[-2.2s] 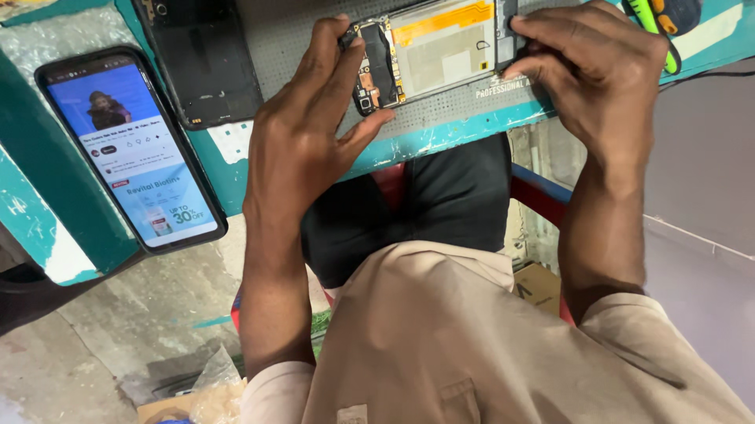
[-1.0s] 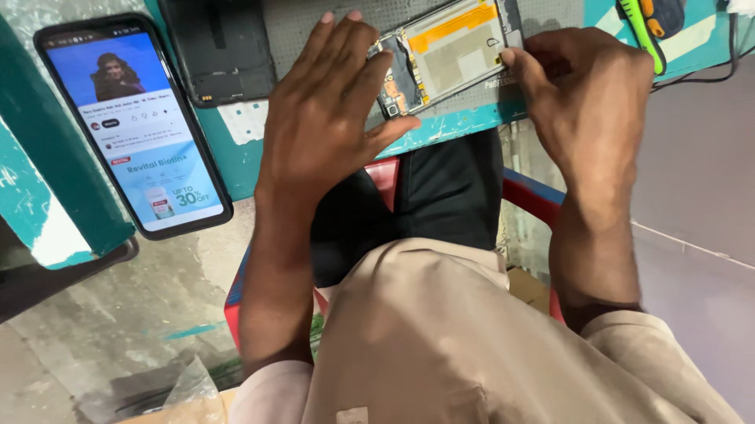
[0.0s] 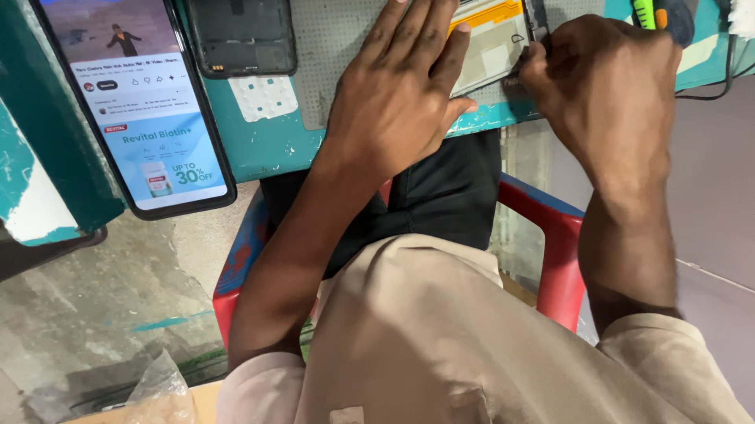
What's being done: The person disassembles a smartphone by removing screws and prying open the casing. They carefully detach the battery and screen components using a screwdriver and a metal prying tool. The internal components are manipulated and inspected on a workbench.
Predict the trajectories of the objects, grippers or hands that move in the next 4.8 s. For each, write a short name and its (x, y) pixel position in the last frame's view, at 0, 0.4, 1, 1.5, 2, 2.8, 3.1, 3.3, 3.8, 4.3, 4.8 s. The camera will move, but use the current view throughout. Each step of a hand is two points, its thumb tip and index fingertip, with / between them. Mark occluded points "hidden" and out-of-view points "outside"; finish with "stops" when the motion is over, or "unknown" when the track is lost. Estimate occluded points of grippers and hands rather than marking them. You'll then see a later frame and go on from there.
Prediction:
opened smartphone with orange strip: (465, 52) (463, 45) (466, 54) (472, 52) (476, 51) (481, 54) (486, 51) (485, 50) (488, 55) (483, 51) (475, 54)
left hand: (470, 108)/(459, 26) (472, 102)/(456, 25) (470, 114)/(458, 41) (468, 108)/(453, 28) (466, 102)/(451, 27) (467, 98)/(450, 29) (464, 102)/(456, 25) (464, 106)/(454, 34) (462, 114)/(456, 42) (489, 91)/(481, 37) (528, 53)/(541, 34)
right hand: (544, 52)/(556, 57) (541, 55)/(550, 50) (546, 53)/(565, 48) (541, 55)/(561, 27) (562, 33)/(568, 20) (573, 23)/(573, 24) (557, 29)/(575, 16) (564, 32)/(578, 22) (564, 38)/(580, 27) (564, 43)/(576, 36) (569, 44)/(585, 41)

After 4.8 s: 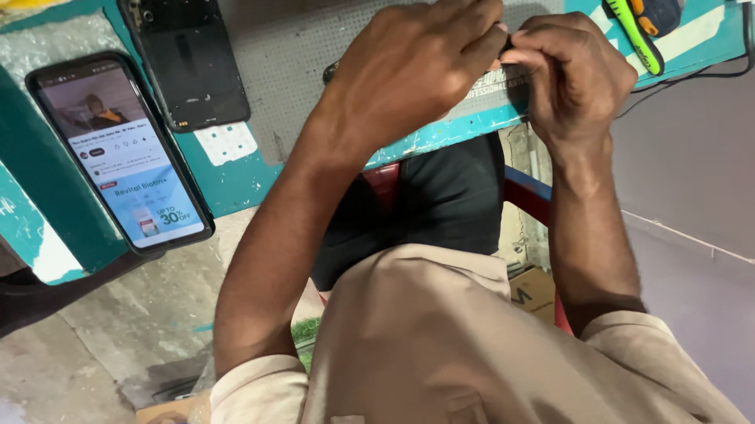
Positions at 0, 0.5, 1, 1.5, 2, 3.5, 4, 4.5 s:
opened smartphone with orange strip: (419, 61) (424, 44) (427, 40) (447, 33) (431, 41) (450, 39) (444, 40) (424, 44)
metal tweezers: hidden hidden hidden hidden hidden (566, 6) (576, 35) (550, 44)
left hand: (473, 52)/(483, 31) (469, 46)/(482, 31) (484, 50)/(496, 25) (498, 48)/(508, 27) (503, 48)/(508, 30) (504, 45)/(510, 29) (489, 49)/(502, 32) (471, 56)/(484, 43)
right hand: (515, 36)/(527, 32) (510, 64)/(521, 37) (506, 76)/(512, 51) (535, 48)/(537, 36) (505, 40)/(504, 44) (630, 43)/(627, 39) (617, 61)/(618, 33) (613, 60)/(598, 39)

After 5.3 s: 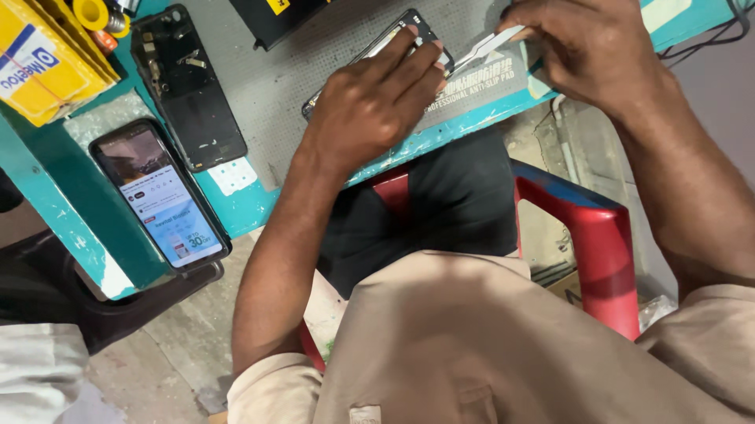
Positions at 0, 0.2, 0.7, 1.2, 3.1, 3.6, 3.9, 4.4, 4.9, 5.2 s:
opened smartphone with orange strip: (380, 82) (380, 83) (376, 84) (375, 83) (366, 87) stops
metal tweezers: (493, 42) (493, 43) (481, 52) (480, 47) hidden hidden hidden hidden hidden hidden
left hand: (428, 81)/(432, 73) (430, 80)/(433, 70) (421, 81)/(427, 73) (417, 81)/(424, 73) (412, 84)/(416, 79) (410, 87)/(418, 76) (416, 93)/(423, 77) (415, 91)/(420, 81) stops
right hand: (536, 27)/(513, 27) (532, 31)/(512, 29) (524, 51)/(494, 38) (524, 44)/(496, 39) (540, 22)/(540, 21) (445, 109)/(444, 90) (443, 95)/(444, 87) (452, 96)/(440, 93) (439, 96)/(442, 89) (440, 96)/(447, 94)

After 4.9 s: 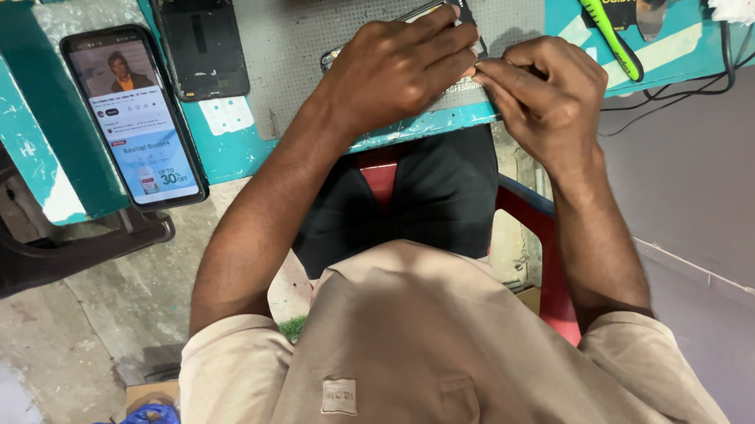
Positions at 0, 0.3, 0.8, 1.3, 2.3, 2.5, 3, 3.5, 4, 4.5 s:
opened smartphone with orange strip: (405, 52) (406, 51) (402, 52) (399, 55) (398, 66) (407, 63) stops
left hand: (452, 63)/(457, 53) (452, 62)/(458, 55) (449, 66)/(451, 56) (455, 71)/(451, 65) (439, 80)/(436, 58) (398, 106)/(381, 58) (387, 127)/(347, 53) stops
right hand: (477, 73)/(485, 65) (478, 74)/(488, 72) (471, 78)/(480, 65) (482, 75)/(477, 67) (479, 83)/(490, 58) (459, 90)/(487, 50) (471, 86)/(495, 42) (474, 78)/(494, 46) (481, 70)/(497, 43) (473, 82)/(493, 47)

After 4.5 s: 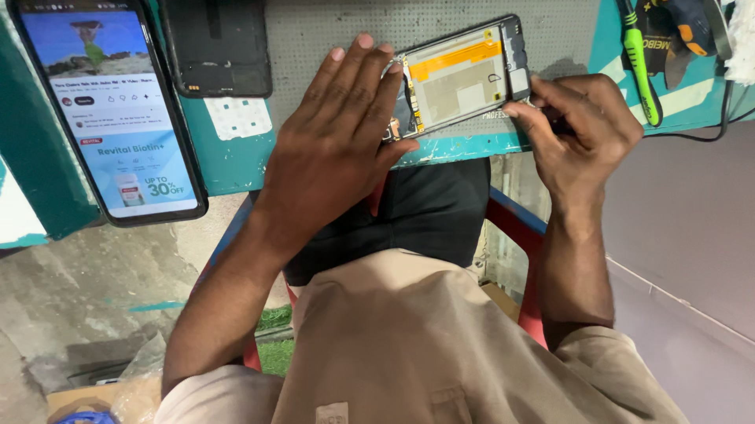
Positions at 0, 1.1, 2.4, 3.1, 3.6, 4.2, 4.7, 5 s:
opened smartphone with orange strip: (449, 81) (448, 79) (445, 77) (447, 84) (445, 72) (451, 80) (471, 68) (466, 61)
left hand: (415, 149)/(393, 66) (413, 147)/(389, 67) (386, 90)/(372, 52) (384, 103)/(380, 63) (376, 90)/(367, 38) (371, 121)/(349, 32) (387, 147)/(343, 32) (386, 141)/(354, 36)
right hand: (507, 110)/(538, 78) (530, 83)/(540, 75) (531, 76)/(550, 64) (519, 85)/(545, 72) (525, 70)/(547, 58) (534, 92)/(546, 98) (555, 82)/(569, 91) (555, 71)/(565, 83)

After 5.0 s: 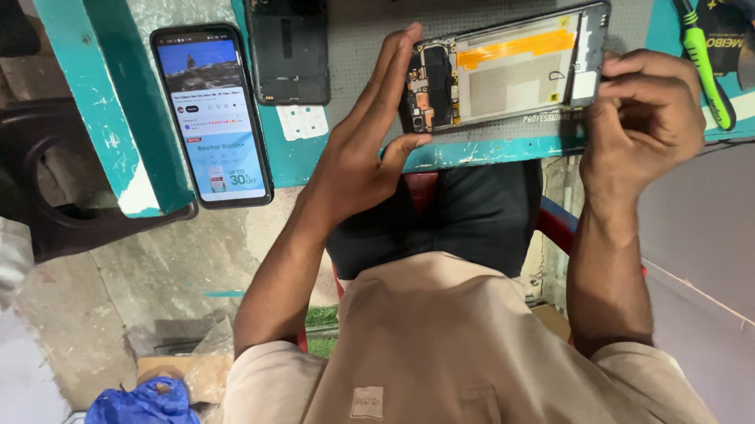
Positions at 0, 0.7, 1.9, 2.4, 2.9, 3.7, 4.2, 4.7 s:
opened smartphone with orange strip: (505, 68) (488, 65) (481, 69) (479, 70) (475, 73) (475, 80) (482, 69) (482, 74)
left hand: (428, 142)/(401, 50) (413, 126)/(398, 45) (409, 126)/(401, 50) (408, 123)/(401, 51) (402, 130)/(407, 48) (399, 134)/(409, 50) (408, 123)/(416, 37) (444, 130)/(427, 51)
right hand: (598, 76)/(608, 87) (577, 82)/(574, 87) (580, 103)/(570, 97) (590, 95)/(566, 95) (583, 94)/(562, 97) (549, 91)/(572, 65) (524, 95)/(583, 38) (529, 95)/(579, 51)

